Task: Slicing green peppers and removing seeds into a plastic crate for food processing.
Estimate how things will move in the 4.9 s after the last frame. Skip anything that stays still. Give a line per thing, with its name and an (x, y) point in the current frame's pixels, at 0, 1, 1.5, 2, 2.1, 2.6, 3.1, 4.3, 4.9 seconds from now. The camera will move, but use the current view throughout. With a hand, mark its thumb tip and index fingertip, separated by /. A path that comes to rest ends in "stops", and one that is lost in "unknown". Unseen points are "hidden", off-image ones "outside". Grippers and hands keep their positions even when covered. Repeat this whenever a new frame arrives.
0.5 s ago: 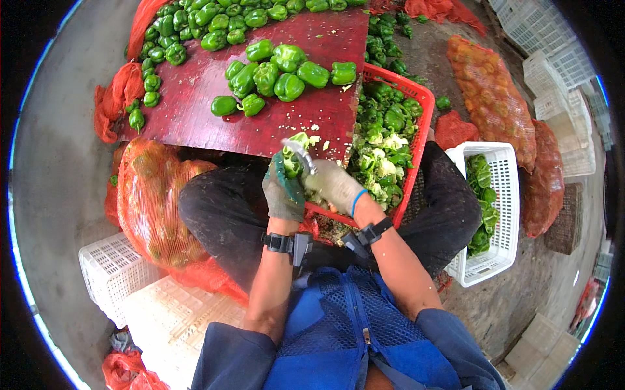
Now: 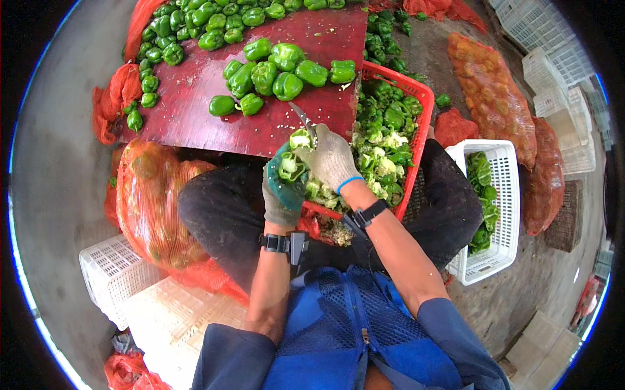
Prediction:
curved knife: (307, 124) (312, 141) (315, 150) (342, 127) (347, 126) (351, 131) hidden (333, 144) hidden
cut green pepper: (291, 167) (306, 173) (314, 169) (297, 173) (298, 175) (294, 175) (280, 177) (320, 175) (330, 179)
green pepper half: (301, 139) (323, 148) (334, 142) (329, 139) (330, 141) (334, 146) (319, 141) hidden hidden
left hand: (298, 168)/(292, 148) (290, 166)/(306, 158) (302, 168)/(310, 154) (283, 160)/(293, 151) (283, 163)/(294, 153) (277, 165)/(288, 154) (263, 169)/(271, 155) (312, 167)/(326, 162) (318, 172)/(329, 160)
right hand: (298, 151)/(318, 138) (317, 176)/(314, 168) (319, 170)/(325, 156) (336, 141)/(330, 149) (336, 142)/(332, 150) (346, 149)/(363, 141) (324, 150)/(328, 144) (326, 173)/(333, 164) (333, 183)/(341, 177)

